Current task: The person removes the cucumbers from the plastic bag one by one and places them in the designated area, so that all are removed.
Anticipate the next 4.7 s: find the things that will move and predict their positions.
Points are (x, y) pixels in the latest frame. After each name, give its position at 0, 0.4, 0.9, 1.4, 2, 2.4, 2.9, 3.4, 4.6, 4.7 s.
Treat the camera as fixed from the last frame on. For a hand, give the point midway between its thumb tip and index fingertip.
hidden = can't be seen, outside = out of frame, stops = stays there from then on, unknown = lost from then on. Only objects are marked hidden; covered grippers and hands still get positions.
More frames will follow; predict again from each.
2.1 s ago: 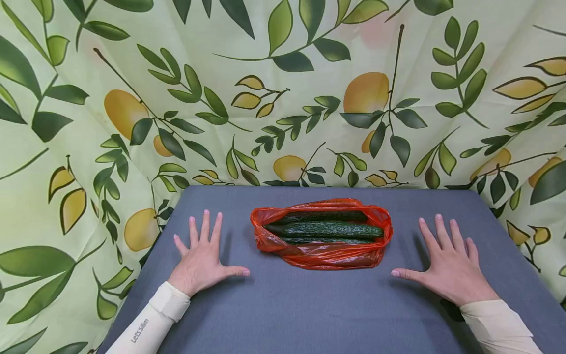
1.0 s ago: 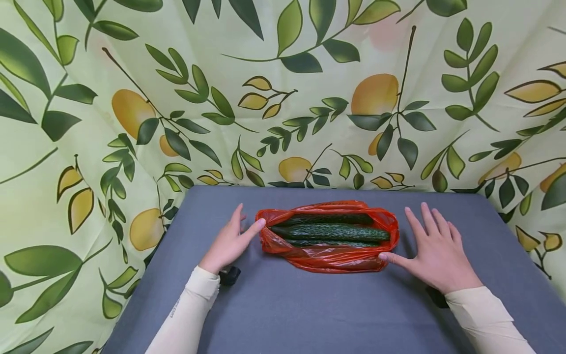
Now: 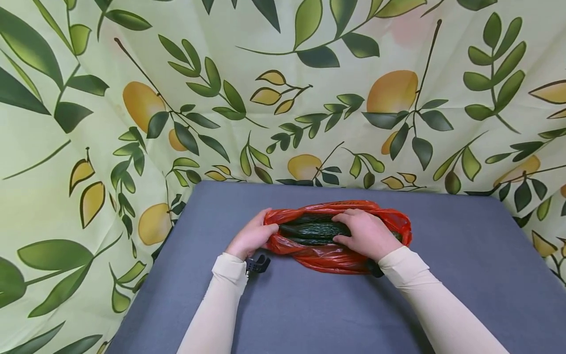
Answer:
green cucumber: (337, 231) (338, 232) (339, 234) (338, 235) (337, 246) (353, 269) (359, 289) (358, 291) (355, 300) (355, 300)
right hand: (337, 230) (337, 235) (338, 236) (335, 238) (333, 251) (345, 274) (353, 294) (352, 297) (334, 249) (334, 239)

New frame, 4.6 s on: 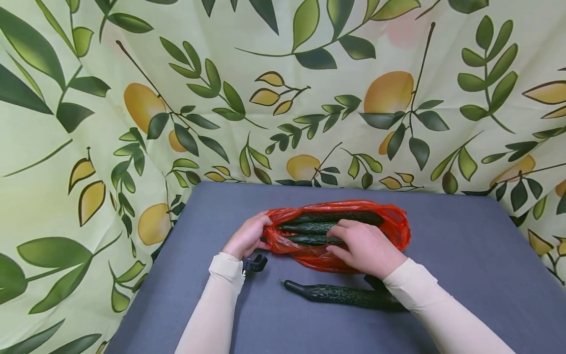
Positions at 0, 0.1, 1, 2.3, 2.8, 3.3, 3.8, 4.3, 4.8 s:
green cucumber: (324, 227) (324, 227) (324, 227) (328, 224) (340, 235) (350, 262) (353, 278) (353, 278) (350, 275)
right hand: (332, 248) (332, 238) (332, 229) (334, 228) (345, 237) (354, 264) (352, 280) (351, 281) (348, 278)

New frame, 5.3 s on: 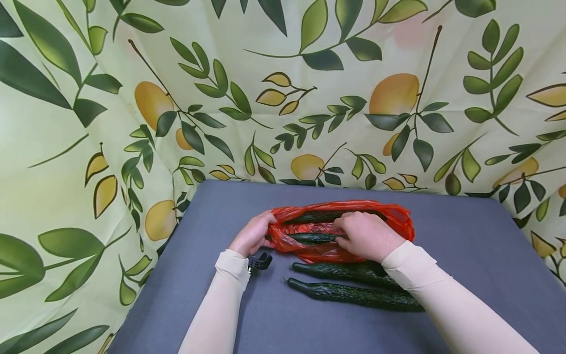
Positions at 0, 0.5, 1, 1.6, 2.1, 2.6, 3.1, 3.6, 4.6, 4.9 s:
green cucumber: (329, 239) (330, 237) (332, 238) (333, 238) (336, 233) (337, 227) (335, 231) (342, 262) (353, 274) (352, 272)
right hand: (341, 240) (336, 237) (335, 245) (334, 244) (333, 238) (337, 234) (333, 235) (339, 264) (355, 286) (347, 275)

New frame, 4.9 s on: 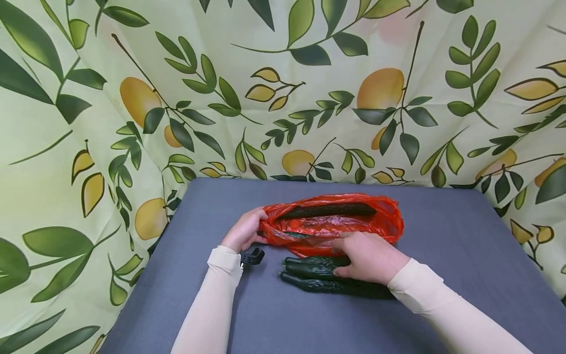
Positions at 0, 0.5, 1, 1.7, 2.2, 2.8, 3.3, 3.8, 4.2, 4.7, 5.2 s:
green cucumber: (348, 287) (348, 287) (348, 287) (348, 287) (348, 287) (348, 287) (348, 287) (348, 287) (348, 287) (353, 303) (354, 308)
green cucumber: (331, 209) (325, 209) (322, 210) (323, 213) (326, 217) (335, 219) (337, 217) (336, 218) (349, 257) (354, 266) (354, 266)
right hand: (338, 267) (326, 215) (324, 214) (324, 213) (325, 219) (332, 223) (333, 220) (332, 223) (353, 264) (357, 310) (351, 310)

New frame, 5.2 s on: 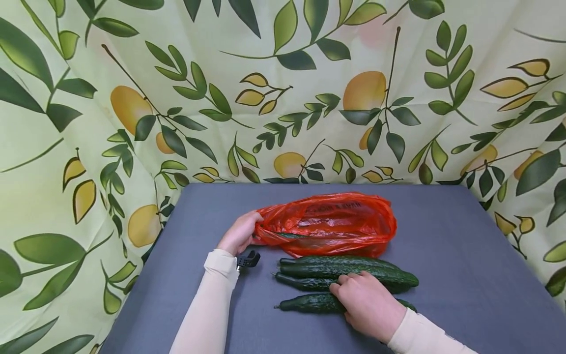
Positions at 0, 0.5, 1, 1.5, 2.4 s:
green cucumber: (298, 237) (298, 237) (318, 239) (319, 239) (327, 231)
right hand: (343, 305) (320, 233) (323, 245) (323, 245) (329, 237)

